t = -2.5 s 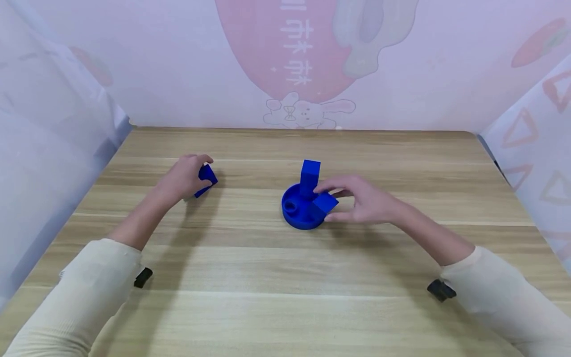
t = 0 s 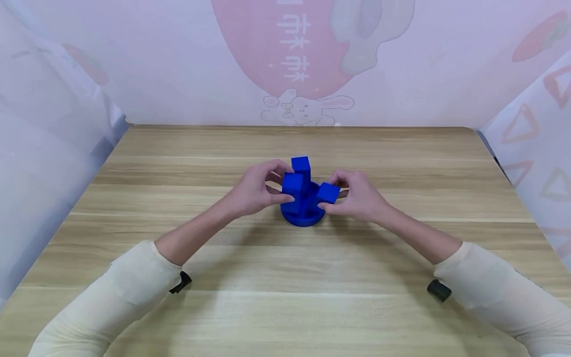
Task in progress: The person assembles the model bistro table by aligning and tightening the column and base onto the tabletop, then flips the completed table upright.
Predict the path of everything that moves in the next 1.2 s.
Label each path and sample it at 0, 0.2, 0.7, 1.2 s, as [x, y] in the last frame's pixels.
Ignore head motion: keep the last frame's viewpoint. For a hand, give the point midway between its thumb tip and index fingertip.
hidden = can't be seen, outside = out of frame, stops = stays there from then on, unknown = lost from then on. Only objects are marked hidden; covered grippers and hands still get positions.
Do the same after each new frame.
blue square table leg: [292, 191] [292, 190] [293, 192] [295, 202]
left hand: [283, 187] [284, 184] [285, 188] [288, 198]

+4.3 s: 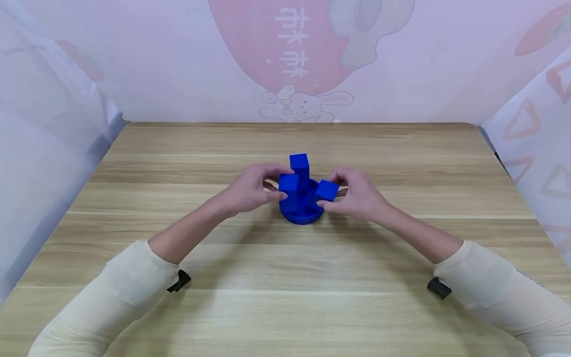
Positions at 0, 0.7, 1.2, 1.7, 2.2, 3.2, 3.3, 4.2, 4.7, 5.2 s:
left hand: [279, 185] [282, 186] [287, 192] [287, 202] [284, 200] [277, 200] stops

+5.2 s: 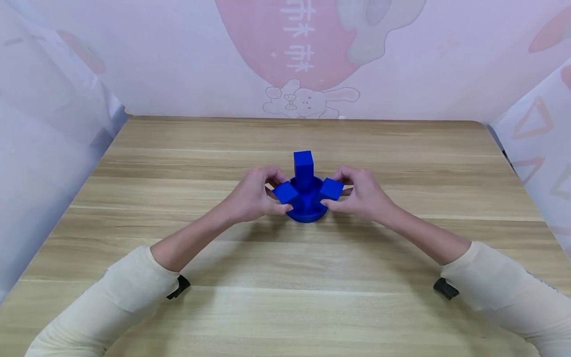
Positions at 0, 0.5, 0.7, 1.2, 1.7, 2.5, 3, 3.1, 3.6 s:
blue square table leg: [287, 196] [288, 197] [288, 197] [288, 197] [288, 197] [288, 196] [286, 173] [288, 162] [286, 145]
blue round model tabletop with legs: [306, 199] [306, 199] [306, 200] [306, 200] [306, 200] [306, 199] [308, 193] [309, 186] [309, 167]
left hand: [280, 198] [281, 196] [280, 194] [283, 201] [283, 200] [285, 200] [282, 194] [282, 184] [283, 171]
right hand: [317, 196] [315, 197] [316, 196] [309, 199] [309, 197] [309, 195] [314, 188] [314, 182] [315, 176]

